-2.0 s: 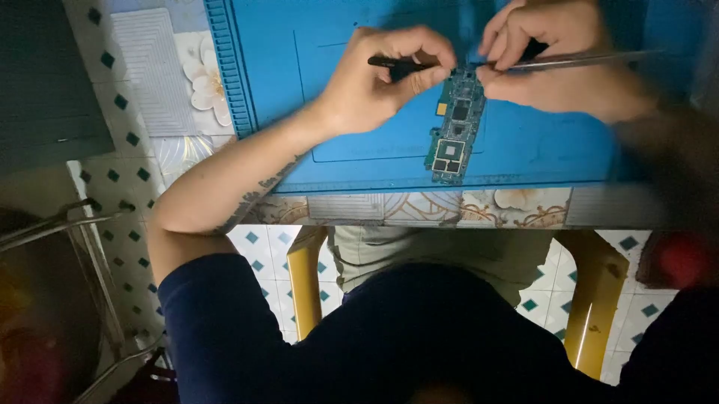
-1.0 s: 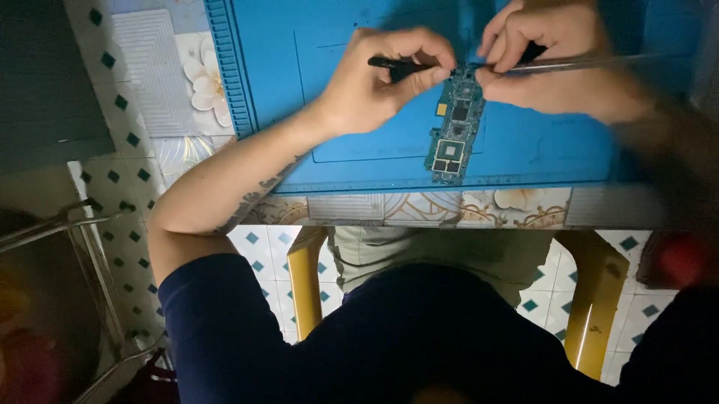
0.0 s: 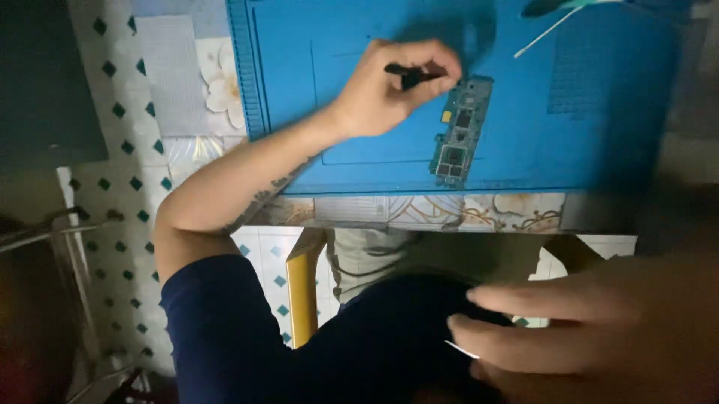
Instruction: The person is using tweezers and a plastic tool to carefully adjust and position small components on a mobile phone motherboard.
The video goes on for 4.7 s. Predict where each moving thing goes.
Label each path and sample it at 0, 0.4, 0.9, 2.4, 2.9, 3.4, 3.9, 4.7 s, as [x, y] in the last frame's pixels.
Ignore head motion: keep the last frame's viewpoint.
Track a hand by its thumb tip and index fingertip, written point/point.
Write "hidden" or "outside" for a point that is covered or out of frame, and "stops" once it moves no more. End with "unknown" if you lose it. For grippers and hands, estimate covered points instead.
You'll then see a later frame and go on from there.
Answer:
silver blade tool with perforated handle: [470, 353] [521, 188] [566, 47] [562, 57] stops
left hand: [455, 85]/[457, 82] [450, 83]/[455, 75] [455, 74]/[459, 65] [456, 81]/[460, 74] [456, 81]/[461, 74] [456, 80]/[460, 73] [455, 80]/[460, 71] [452, 76]/[456, 66]
right hand: [537, 398]/[484, 369] [486, 396]/[460, 372] [515, 75]/[512, 64] [496, 81]/[507, 71] [498, 82]/[510, 74] [502, 84]/[510, 74] [499, 86]/[507, 75] [502, 76]/[504, 62]

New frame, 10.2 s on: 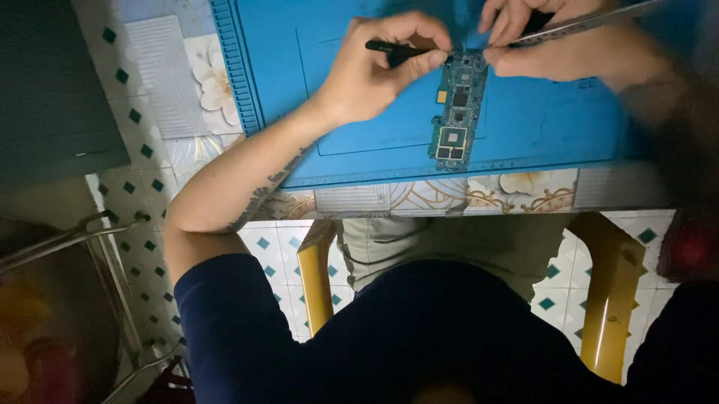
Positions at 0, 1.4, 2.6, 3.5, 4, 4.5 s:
black tweezers: [399, 49] [399, 50] [399, 51] [400, 53] [414, 46] [420, 58]
left hand: [444, 58]/[450, 50] [443, 59]/[449, 48] [444, 60]/[449, 49] [447, 62]/[451, 52] [461, 55]/[464, 43] [467, 66]/[471, 55]
right hand: [488, 54]/[508, 46] [491, 57]/[507, 46] [498, 68]/[505, 50] [509, 65]/[508, 53] unknown

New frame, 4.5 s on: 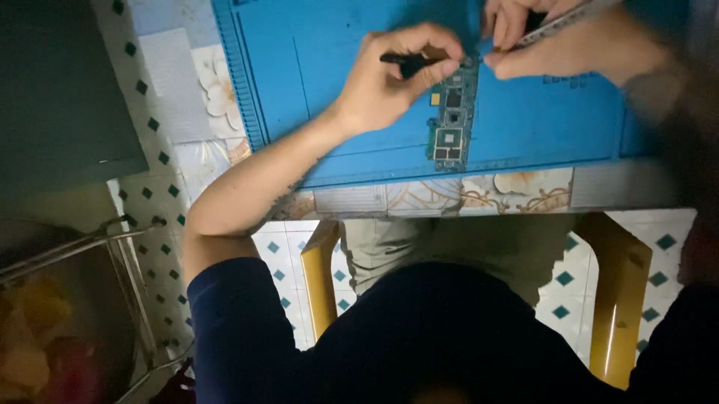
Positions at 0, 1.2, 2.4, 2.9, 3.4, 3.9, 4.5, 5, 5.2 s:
black tweezers: [411, 61] [410, 60] [410, 59] [410, 58] [409, 58] [409, 55] [408, 55] [400, 48] [402, 51]
silver blade tool with perforated handle: [559, 22] [578, 16] [578, 15] [580, 14] [565, 30] [575, 23] [574, 24] [570, 29] [561, 40]
left hand: [457, 67]/[461, 57] [455, 66]/[461, 55] [451, 67]/[460, 54] [453, 67]/[459, 54] [450, 64]/[458, 51] [450, 64]/[458, 51] [448, 67]/[457, 53] [443, 61]/[451, 42] [444, 67]/[450, 54]
right hand: [488, 58]/[510, 48] [491, 55]/[512, 44] [488, 49]/[511, 40] [493, 47]/[510, 34] [493, 65]/[508, 50] [489, 60]/[510, 46] [487, 59]/[509, 45] [484, 59]/[508, 50] [479, 70]/[499, 59]

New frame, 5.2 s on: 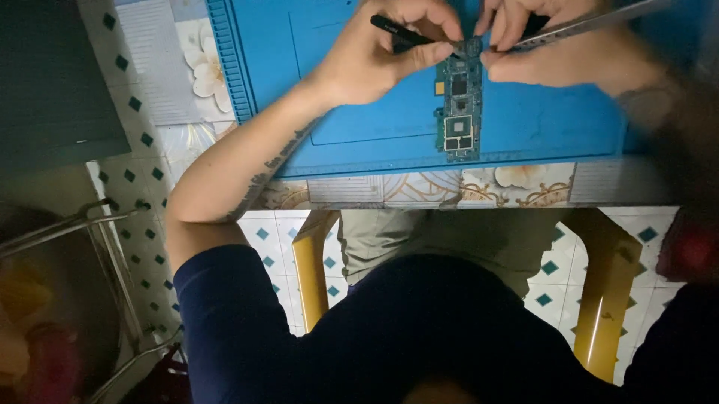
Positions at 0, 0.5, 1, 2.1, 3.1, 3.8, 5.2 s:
silver blade tool with perforated handle: [571, 29] [572, 30] [568, 33] [573, 31] [571, 25] [571, 29] [552, 40]
right hand: [482, 57]/[504, 46] [481, 59]/[507, 47] [478, 64]/[503, 53] [483, 66]/[509, 55] [480, 61]/[502, 48] [477, 62]/[501, 51] [476, 68]/[484, 49]

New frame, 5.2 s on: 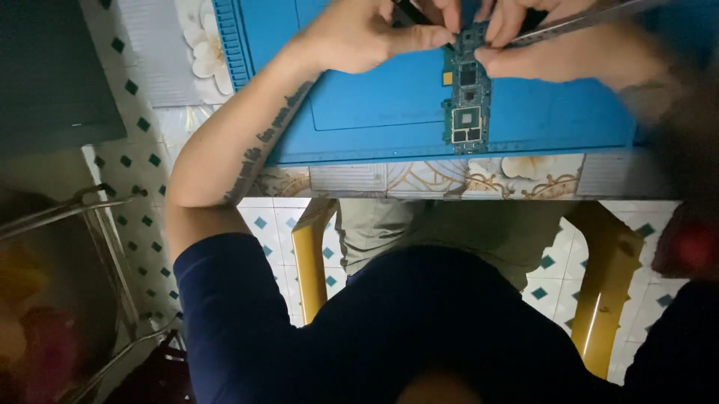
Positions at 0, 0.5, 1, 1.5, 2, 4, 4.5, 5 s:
black tweezers: hidden [411, 9] [410, 9] [409, 5] [411, 10] [423, 43] [416, 38] [419, 37]
silver blade tool with perforated handle: [564, 27] [570, 22] [572, 28] [567, 24] [571, 24] [591, 18] [578, 30] [579, 31]
right hand: [484, 55]/[493, 35] [480, 51]/[502, 43] [475, 52]/[503, 43] [474, 51]/[501, 44] [475, 56]/[502, 47] [524, 58]/[539, 44] [514, 67]/[518, 53] [513, 68]/[517, 52]

